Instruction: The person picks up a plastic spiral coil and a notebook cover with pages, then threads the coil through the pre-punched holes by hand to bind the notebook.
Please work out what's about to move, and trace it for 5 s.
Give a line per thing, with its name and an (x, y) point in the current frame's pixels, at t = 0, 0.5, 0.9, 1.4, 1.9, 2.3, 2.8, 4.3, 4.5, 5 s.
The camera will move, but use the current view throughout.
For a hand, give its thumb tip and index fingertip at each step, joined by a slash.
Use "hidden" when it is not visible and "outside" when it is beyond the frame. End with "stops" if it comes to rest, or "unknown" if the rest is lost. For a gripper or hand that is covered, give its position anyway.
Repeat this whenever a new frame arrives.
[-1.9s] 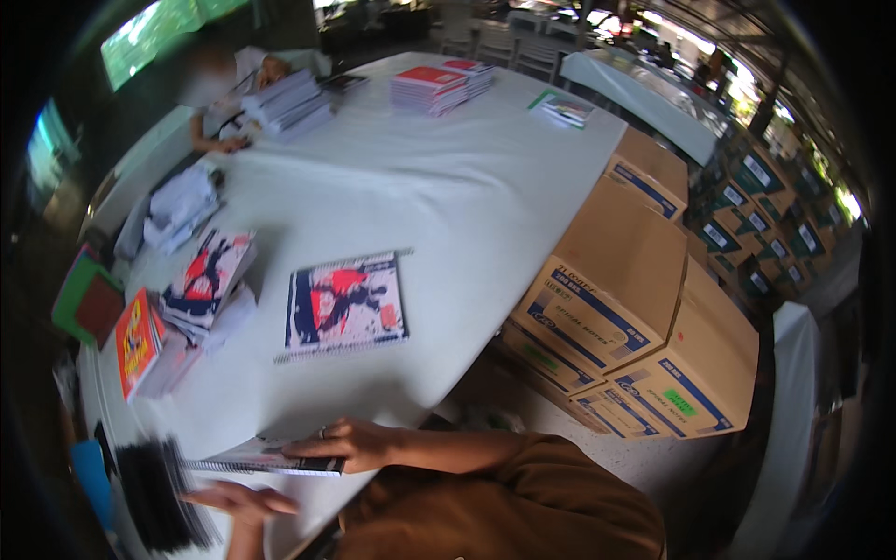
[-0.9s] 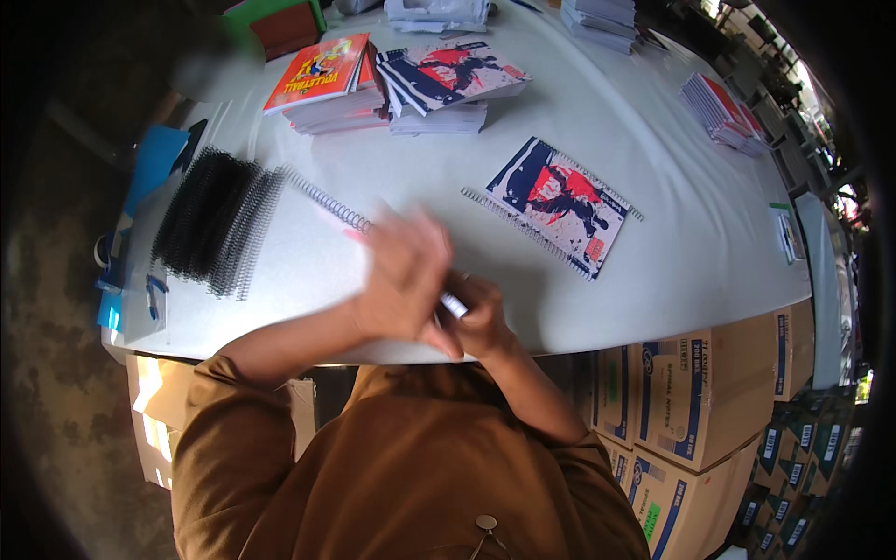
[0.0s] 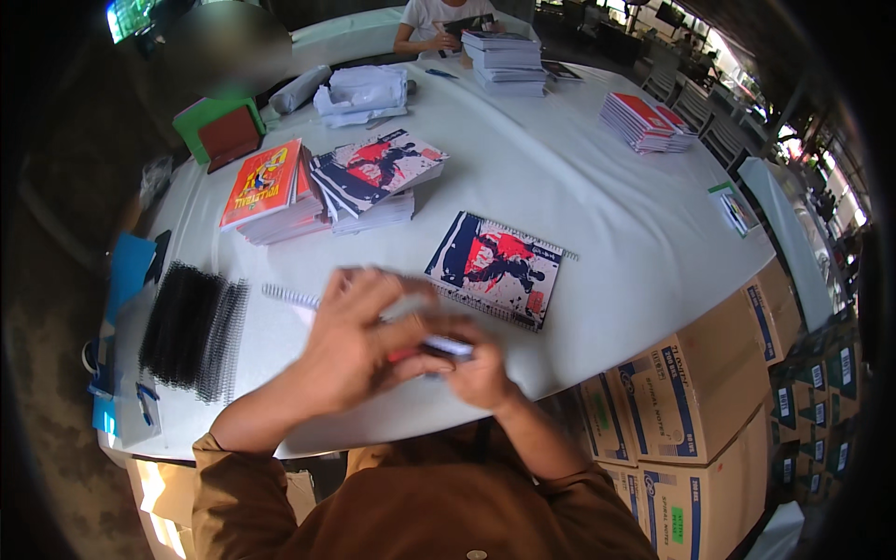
navy and red illustrated notebook: (406, 343) (498, 265) (508, 266) (499, 267) stops
navy and red illustrated notebook: (381, 165) (381, 165) (381, 165) (447, 187) (392, 353) (386, 349) (395, 333) (406, 320) (403, 325) (402, 335)
black spiral coil: (315, 301) (478, 301) (495, 303) (474, 302) stops
black spiral coil: hidden hidden hidden hidden hidden hidden (233, 311) (314, 292) (283, 290) (319, 303)
left hand: (426, 336)/(426, 304) (441, 302)/(435, 254) (449, 299)/(441, 272) (389, 253)/(396, 239) (342, 361)/(343, 344) (274, 324)/(266, 313) (241, 316)/(230, 316) (311, 288)/(309, 296) (317, 301)/(317, 290) (315, 322)/(314, 302)
right hand: (436, 345)/(435, 326) (533, 331)/(557, 299) (544, 326)/(565, 298) (515, 321)/(505, 291) (430, 352)/(429, 340) (433, 357)/(420, 336) (440, 336)/(428, 318) (450, 326)/(442, 307) (450, 323)/(444, 307) (448, 338)/(437, 322)

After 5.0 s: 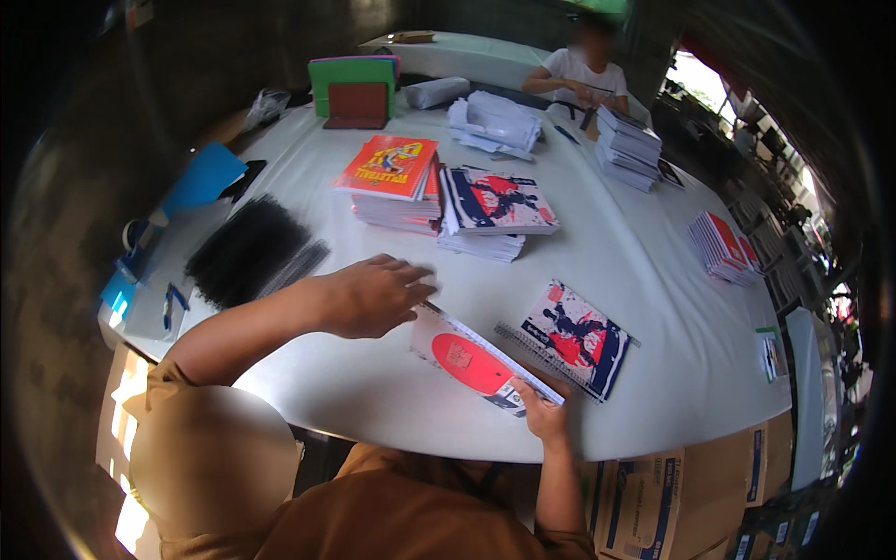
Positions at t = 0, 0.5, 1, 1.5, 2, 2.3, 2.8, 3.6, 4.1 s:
navy and red illustrated notebook: (479, 363) (467, 371) (453, 392) (457, 391) (429, 370) (434, 371) (443, 371) (398, 344) (408, 349)
black spiral coil: (424, 302) (409, 289) (372, 306) (396, 324) (395, 318) (396, 349) (379, 277) (382, 316) (403, 319)
left hand: (412, 318)/(420, 299) (432, 379)/(440, 317) (414, 392)/(392, 336) (428, 427)/(432, 371) (443, 449)/(454, 373) (457, 448)/(458, 358) (508, 364)/(483, 321) (483, 450)/(501, 364) (501, 431)/(517, 381)
right hand: (516, 381)/(513, 364) (512, 395)/(503, 374) (484, 412)/(483, 389) (475, 411)/(475, 386) (470, 399)/(467, 379) (464, 399)/(460, 376) (463, 380)/(461, 367) (448, 402)/(449, 380) (454, 401)/(461, 387)

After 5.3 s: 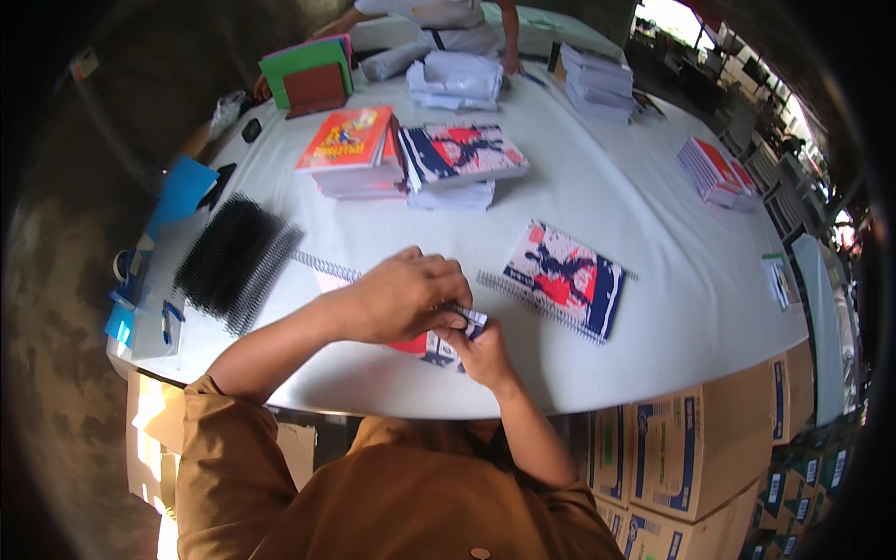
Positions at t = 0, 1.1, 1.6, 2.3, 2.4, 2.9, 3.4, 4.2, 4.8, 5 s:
navy and red illustrated notebook: (417, 337) (429, 353) (541, 230) (564, 270) stops
navy and red illustrated notebook: (463, 153) (463, 153) (463, 153) (463, 153) (463, 153) (481, 167) (490, 134) (420, 311) (465, 304) (461, 301)
black spiral coil: (350, 274) (352, 291) (625, 208) (586, 241) stops
black spiral coil: hidden hidden hidden hidden hidden hidden hidden (282, 248) (316, 281) (371, 261)
left hand: (452, 326)/(457, 306) (459, 338)/(465, 323) (501, 283)/(477, 217) (517, 305)/(509, 265) (515, 287)/(510, 250) (453, 191)/(456, 178) (451, 157)/(450, 167) (297, 255)/(284, 245) (329, 245)/(340, 257) (366, 256)/(368, 273)
right hand: (435, 328)/(434, 322) (441, 337)/(435, 330) (605, 292)/(610, 262) (583, 335)/(608, 315) (587, 338)/(616, 317) (519, 312)/(529, 287) (499, 301)/(492, 280) (451, 327)/(452, 319) (500, 312)/(499, 288) (503, 312)/(504, 288)

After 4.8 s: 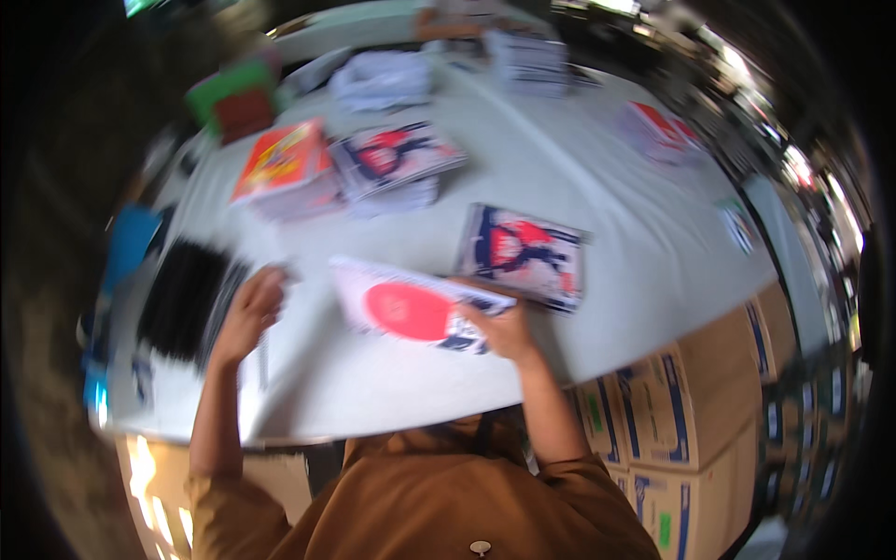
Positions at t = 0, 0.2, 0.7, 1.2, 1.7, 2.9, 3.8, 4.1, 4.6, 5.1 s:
navy and red illustrated notebook: (417, 308) (411, 306) (409, 316) (394, 338) (391, 353) (395, 357) (382, 327) (373, 320) (514, 256) (521, 246)
black spiral coil: (266, 315) (314, 283) (295, 293) (301, 289) (309, 293) (317, 308) (349, 293) (352, 296) (429, 212) (499, 289)
left hand: (270, 275)/(284, 285) (307, 281)/(314, 296) (321, 280)/(318, 268) (371, 373)/(325, 299) (367, 371)/(314, 293) (422, 371)/(379, 296) (455, 439)/(451, 368) (456, 351)/(471, 327) (538, 274)/(554, 252) (458, 239)/(455, 207)
right hand: (454, 308)/(449, 284) (457, 308)/(453, 283) (460, 318)/(454, 298) (453, 346)/(433, 329) (446, 354)/(426, 335) (431, 356)/(416, 333) (423, 357)/(415, 322) (431, 353)/(429, 335) (537, 256)/(535, 239) (552, 304)/(554, 269)

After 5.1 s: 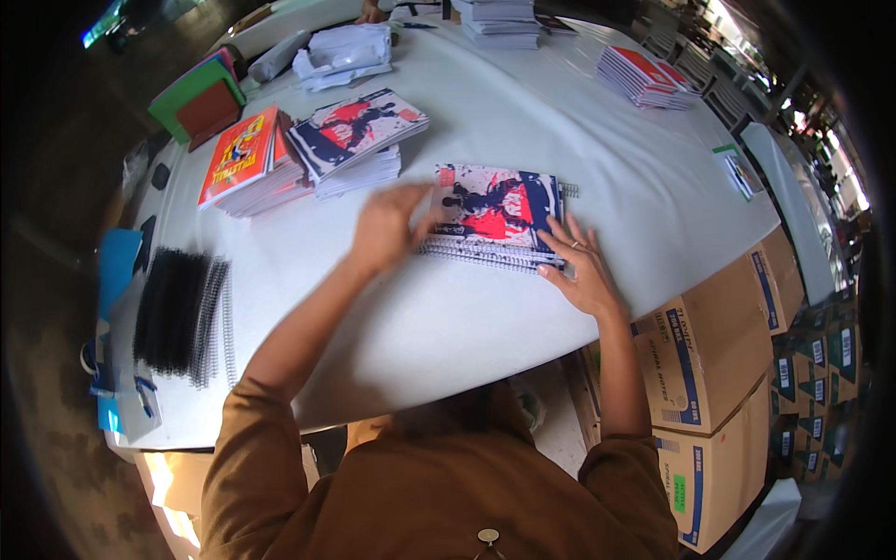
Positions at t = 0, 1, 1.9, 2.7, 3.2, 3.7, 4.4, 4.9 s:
navy and red illustrated notebook: (358, 130) (394, 288) (394, 289) (391, 295) (392, 295) (390, 314) (375, 349) (370, 345)
black spiral coil: hidden (211, 318) (244, 330) (225, 344) (266, 281) (264, 275) (295, 312) (299, 314)
left hand: (431, 209)/(425, 175) (244, 290)/(232, 282) (258, 260)/(276, 303) (275, 283)/(282, 274) (283, 305)/(287, 275) (356, 367)/(322, 313) (383, 404)/(337, 345) (399, 413)/(369, 335)
right hand: (541, 268)/(541, 231) (420, 298)/(414, 287) (422, 293)/(408, 273) (431, 303)/(418, 285) (432, 305)/(418, 286) (432, 320)/(409, 301) (400, 357)/(384, 333) (399, 355)/(379, 330)

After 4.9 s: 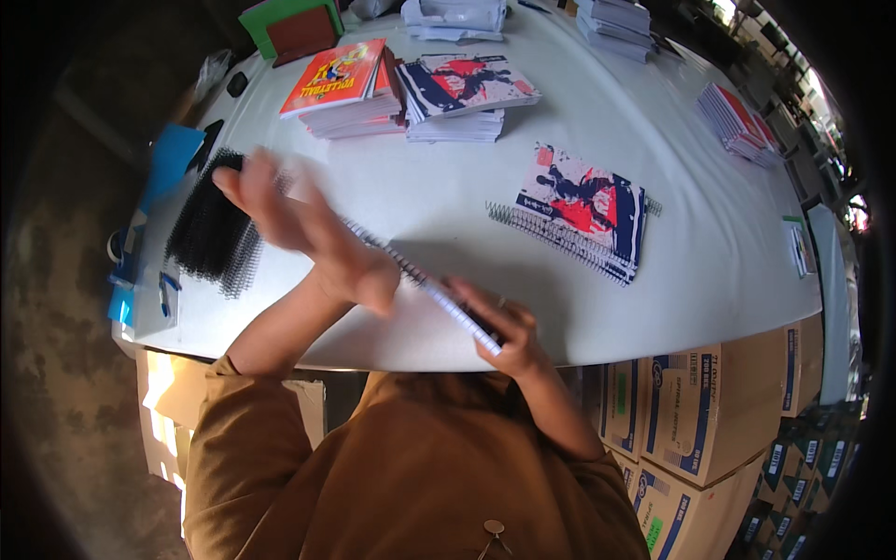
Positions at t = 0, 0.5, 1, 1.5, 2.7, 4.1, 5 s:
navy and red illustrated notebook: (437, 297) (429, 261) (418, 246) (535, 161) (602, 213) stops
navy and red illustrated notebook: (469, 83) (469, 83) (469, 83) hidden (505, 118) (474, 249) (465, 258)
black spiral coil: (375, 244) (396, 226) (409, 216) (605, 131) hidden (598, 170) (598, 170)
left hand: (444, 373)/(444, 286) (463, 373)/(467, 339) (500, 317)/(517, 291) (491, 192)/(444, 144) (449, 168)/(452, 157) (361, 190)/(358, 210) (371, 238)/(375, 207)
right hand: (464, 315)/(457, 283) (462, 311)/(461, 268) (463, 302)/(470, 281) (603, 235)/(609, 202) (577, 212)/(552, 178) (510, 265)/(513, 242) (505, 274)/(500, 252)

